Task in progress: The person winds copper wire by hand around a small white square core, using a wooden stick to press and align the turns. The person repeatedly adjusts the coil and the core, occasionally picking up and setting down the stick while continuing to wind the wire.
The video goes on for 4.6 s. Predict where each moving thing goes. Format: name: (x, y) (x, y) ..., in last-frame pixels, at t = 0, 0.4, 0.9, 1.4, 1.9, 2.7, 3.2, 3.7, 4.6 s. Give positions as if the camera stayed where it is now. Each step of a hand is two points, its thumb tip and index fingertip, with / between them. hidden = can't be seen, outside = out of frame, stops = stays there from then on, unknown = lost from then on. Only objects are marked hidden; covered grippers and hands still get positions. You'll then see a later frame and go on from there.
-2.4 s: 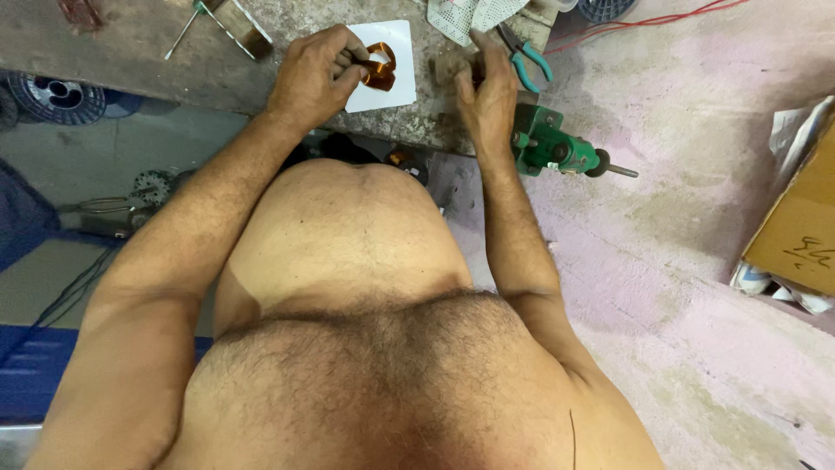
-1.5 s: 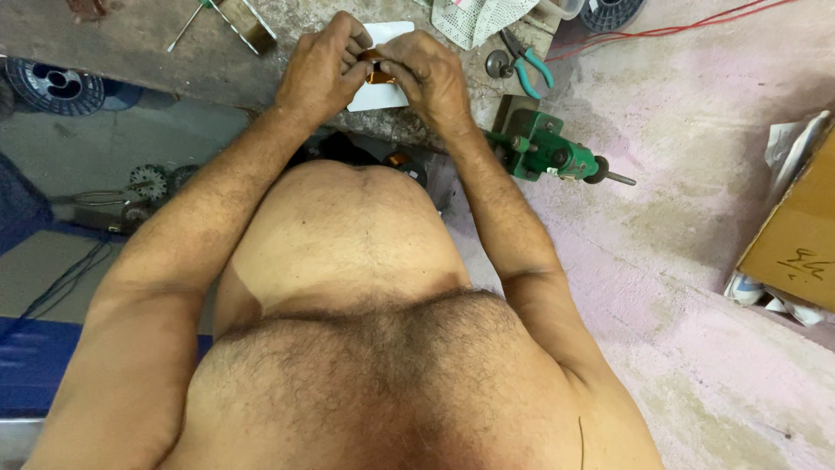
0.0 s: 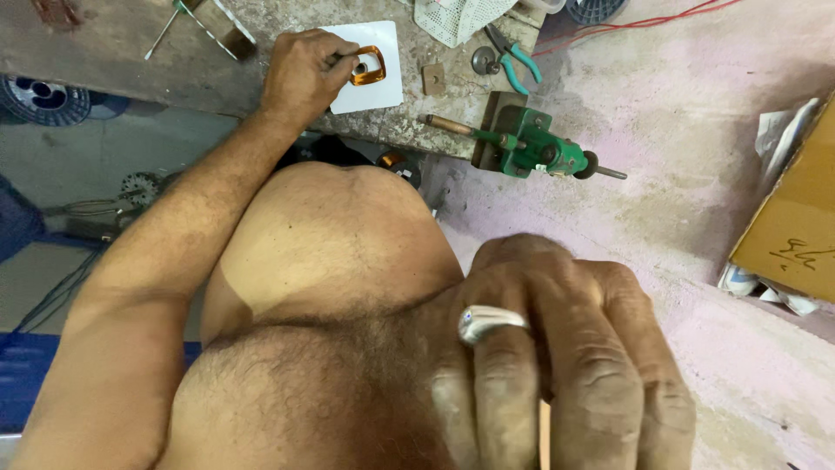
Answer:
right hand: (409, 267)/(406, 269) outside (368, 44)/(370, 38) (368, 50)/(371, 42) (367, 51)/(370, 46) (371, 59)/(368, 39) (370, 61)/(368, 1) (376, 53)/outside (369, 63)/(370, 45)

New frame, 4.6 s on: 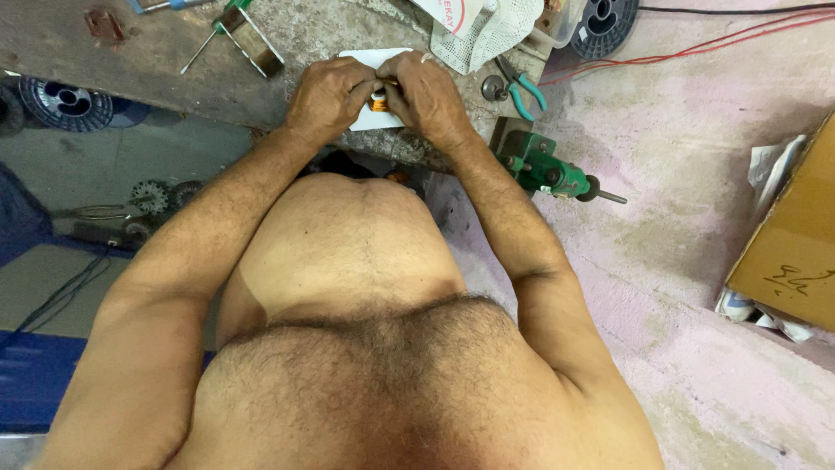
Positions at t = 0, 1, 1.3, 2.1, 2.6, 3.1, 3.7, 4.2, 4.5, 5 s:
copper wire coil bundle: (381, 97) (381, 99) (379, 99) (384, 96) (378, 102) (367, 107) (361, 109) stops
white square plate with hole and slit: (380, 89) (380, 89) (380, 89) (380, 89) (381, 85) (383, 87) (402, 87) (456, 74) stops
left hand: (377, 82)/(375, 81) (376, 87)/(370, 83) (378, 87)/(379, 60) (377, 84)/(377, 60) (372, 98)/(380, 68) (380, 108)/(371, 95) (371, 108)/(372, 101) (366, 109)/(372, 103) (361, 105)/(376, 103) (357, 105)/(372, 101)
right hand: (386, 87)/(387, 71) (387, 88)/(395, 84) (384, 98)/(396, 91) (395, 81)/(413, 49) (383, 97)/(400, 34) (403, 81)/(425, 39) (441, 83)/(442, 53) (484, 90)/(493, 65) (409, 91)/(419, 85) (392, 94)/(403, 86)

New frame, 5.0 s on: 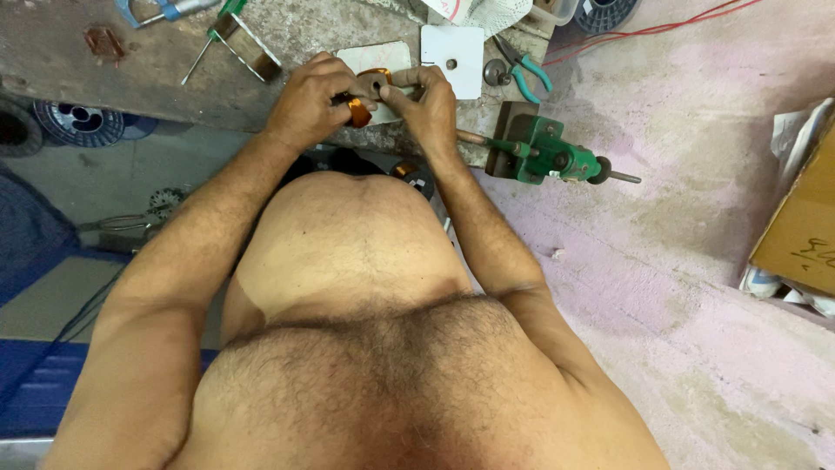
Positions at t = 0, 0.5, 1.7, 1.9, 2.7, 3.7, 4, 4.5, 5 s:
copper wire coil bundle: (359, 111) (360, 110) (366, 102) stops
left hand: (350, 103)/(364, 98) (347, 100)/(362, 97) (362, 102)/(371, 80) (352, 97)/(371, 81) (360, 97)/(368, 82) stops
right hand: (384, 90)/(396, 81) (380, 90)/(393, 81) (390, 99)/(403, 68) (387, 98)/(401, 64) (381, 93)/(408, 37) (390, 90)/(393, 34) (385, 90)/(400, 33) (391, 85)/(394, 31) (382, 88)/(395, 27)

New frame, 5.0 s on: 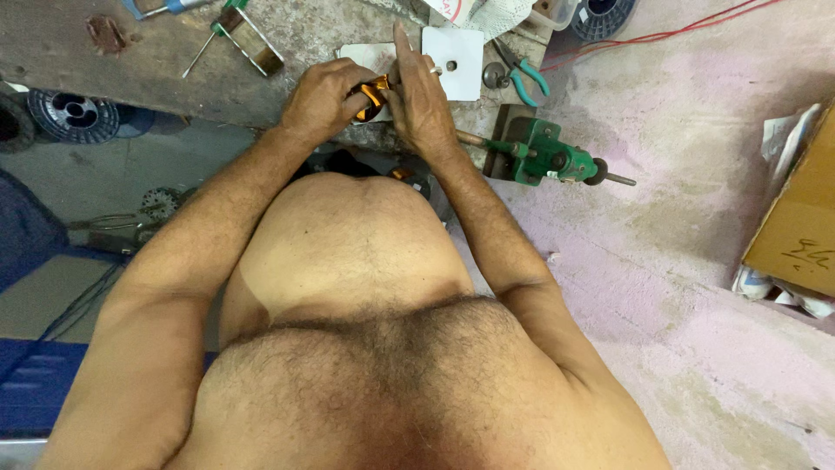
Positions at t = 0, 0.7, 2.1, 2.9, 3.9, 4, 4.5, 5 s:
left hand: (367, 92)/(372, 78) (369, 95)/(373, 79) (363, 100)/(374, 70) (363, 104)/(377, 51) (360, 96)/(364, 80) stops
right hand: (386, 88)/(401, 27) (389, 86)/(398, 26) (397, 72)/(408, 19) (385, 79)/(390, 26) (398, 94)/(423, 43) (399, 95)/(421, 41) (393, 81)/(419, 22) (387, 90)/(408, 23)

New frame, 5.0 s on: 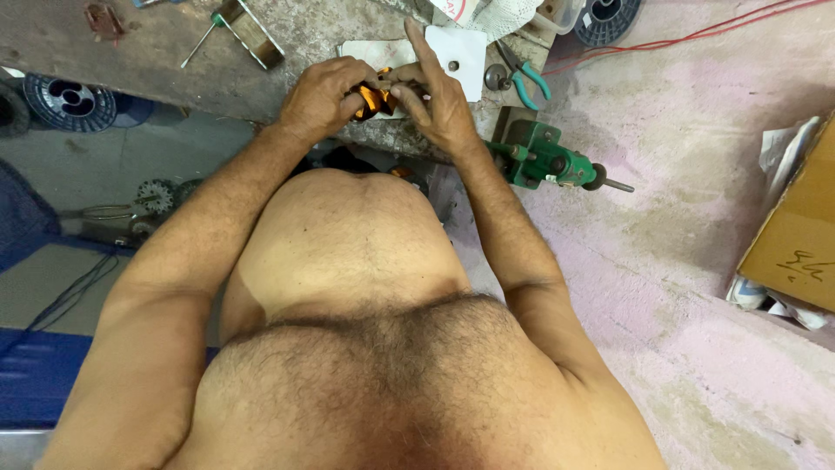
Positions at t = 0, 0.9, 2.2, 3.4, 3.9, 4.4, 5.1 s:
small brown square core with hole: (389, 78) (391, 78) (445, 52) stops
left hand: (363, 96)/(372, 81) (363, 95)/(373, 81) (367, 95)/(370, 83) (350, 96)/(362, 77) (358, 102)/(364, 87) (350, 98)/(369, 90) (343, 99)/(368, 78)
right hand: (391, 89)/(414, 22) (396, 89)/(408, 34) (386, 109)/(385, 53) (379, 91)/(374, 77) outside outside outside

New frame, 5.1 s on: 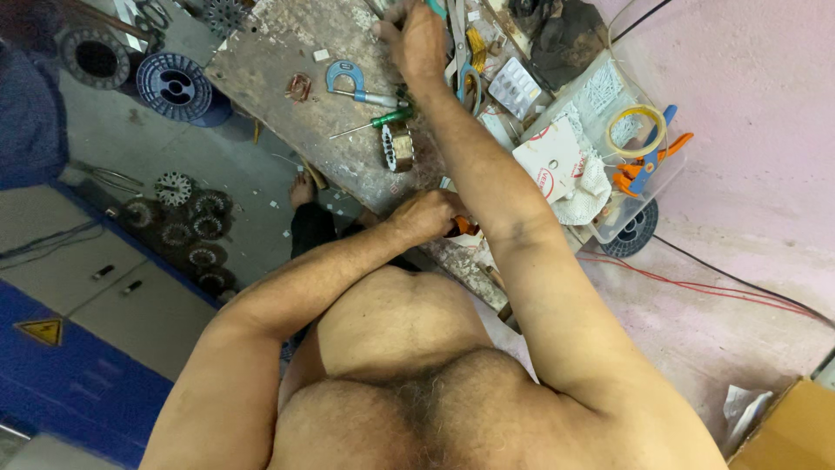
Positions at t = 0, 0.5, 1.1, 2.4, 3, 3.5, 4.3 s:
copper wire coil bundle: (462, 226) (473, 228) (481, 235) (478, 237) stops
left hand: (447, 220)/(473, 216) (458, 225)/(475, 219) (467, 229)/(484, 225) (465, 229)/(480, 226) (464, 225)/(476, 223) (460, 227)/(474, 222) (472, 235)/(482, 219)
right hand: (375, 29)/(391, 22) (518, 157)/(537, 156) outside (558, 237)/(565, 226) (485, 214)/(485, 209) (484, 228)/(484, 217) (485, 223)/(486, 213)

